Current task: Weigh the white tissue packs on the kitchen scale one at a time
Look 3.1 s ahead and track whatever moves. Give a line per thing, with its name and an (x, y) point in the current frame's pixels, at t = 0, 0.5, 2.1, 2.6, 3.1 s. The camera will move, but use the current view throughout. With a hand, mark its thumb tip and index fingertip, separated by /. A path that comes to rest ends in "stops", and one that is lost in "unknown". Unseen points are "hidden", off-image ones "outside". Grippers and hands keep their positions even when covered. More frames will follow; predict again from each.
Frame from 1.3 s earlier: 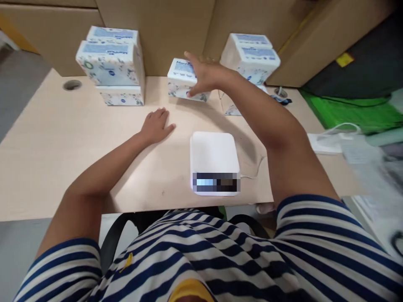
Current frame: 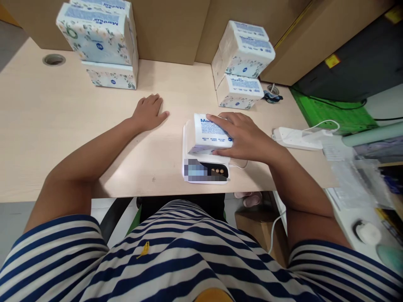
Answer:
white Manhua tissue pack: (212, 135) (214, 134) (214, 127) stops
left hand: (167, 112)/(162, 100) (169, 112)/(164, 101) (176, 109)/(161, 96) (176, 111)/(162, 96) (170, 111)/(160, 96)

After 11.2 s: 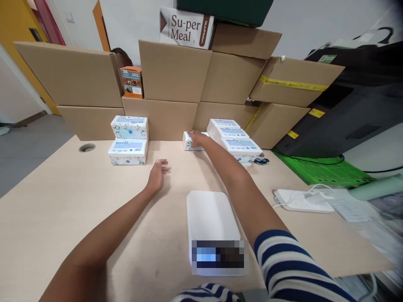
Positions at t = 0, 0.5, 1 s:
left hand: (156, 157)/(167, 162) (158, 158)/(168, 163) (162, 166)/(166, 167)

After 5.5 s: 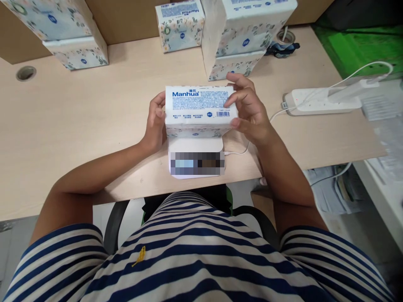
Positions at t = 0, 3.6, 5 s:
white Manhua tissue pack: (200, 110) hidden outside
white Manhua tissue pack: (54, 17) (54, 17) (158, 53)
left hand: (152, 116)/(174, 93) (116, 82)/(125, 79) (141, 96)/(146, 91)

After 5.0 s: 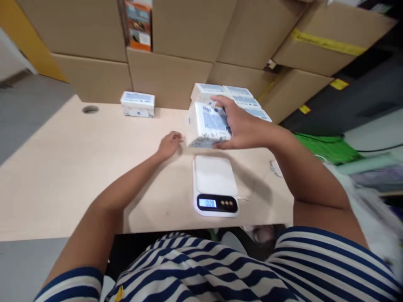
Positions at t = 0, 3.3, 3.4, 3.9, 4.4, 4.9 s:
white Manhua tissue pack: (210, 124) (231, 169) (231, 169) (199, 144) (199, 121) (206, 120)
left hand: (178, 140)/(182, 138) (182, 133)/(181, 135) (182, 135)/(181, 135) (178, 135)/(180, 134) (180, 135)/(178, 126) (180, 136)/(178, 128)
right hand: (211, 150)/(204, 99) (259, 149)/(251, 158) (270, 148)/(253, 153) (198, 157)/(184, 134) (197, 136)/(189, 111) (200, 127)/(200, 119)

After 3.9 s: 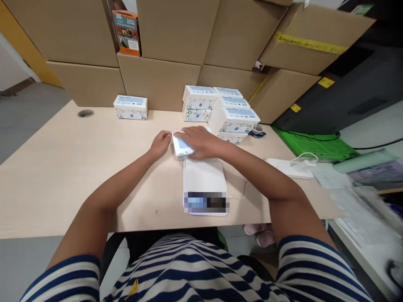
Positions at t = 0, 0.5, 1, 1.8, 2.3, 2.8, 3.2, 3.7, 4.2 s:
white Manhua tissue pack: (188, 144) (190, 122) (197, 121) (201, 121) stops
white Manhua tissue pack: (131, 107) (131, 107) (131, 107) (136, 116) (124, 139) (195, 143) (215, 167) (213, 167) (217, 167)
left hand: (169, 136)/(172, 135) (171, 136)/(169, 128) (171, 137)/(169, 129) (172, 144)/(173, 139) (173, 144)/(170, 139) (175, 139)/(173, 131) (172, 137)/(168, 126) (173, 138)/(171, 129) (171, 137)/(170, 129)
right hand: (187, 157)/(172, 135) (189, 137)/(180, 113) (191, 127)/(192, 120) (136, 119)/(137, 112) (131, 150)/(121, 129) (200, 163)/(189, 123) (220, 185)/(208, 154) (218, 184)/(205, 158) (250, 149)/(243, 124)

